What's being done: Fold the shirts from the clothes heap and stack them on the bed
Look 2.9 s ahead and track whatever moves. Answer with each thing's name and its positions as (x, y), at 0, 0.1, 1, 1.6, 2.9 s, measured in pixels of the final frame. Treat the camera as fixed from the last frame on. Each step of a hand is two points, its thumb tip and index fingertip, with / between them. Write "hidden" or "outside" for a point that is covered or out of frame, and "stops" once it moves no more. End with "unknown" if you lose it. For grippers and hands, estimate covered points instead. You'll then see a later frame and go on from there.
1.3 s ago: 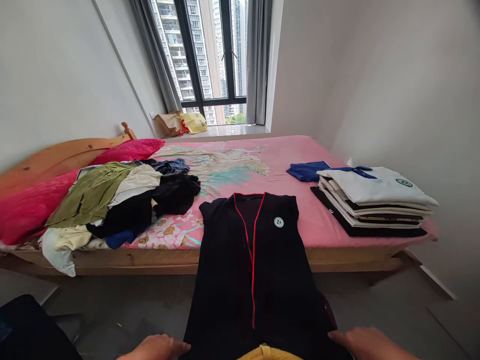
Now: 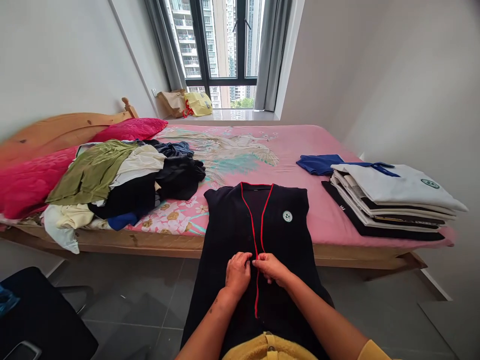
right hand: (254, 261)/(256, 265) (255, 260)/(257, 265) (252, 252)/(253, 260) (253, 231)/(252, 235) (259, 263)/(260, 266)

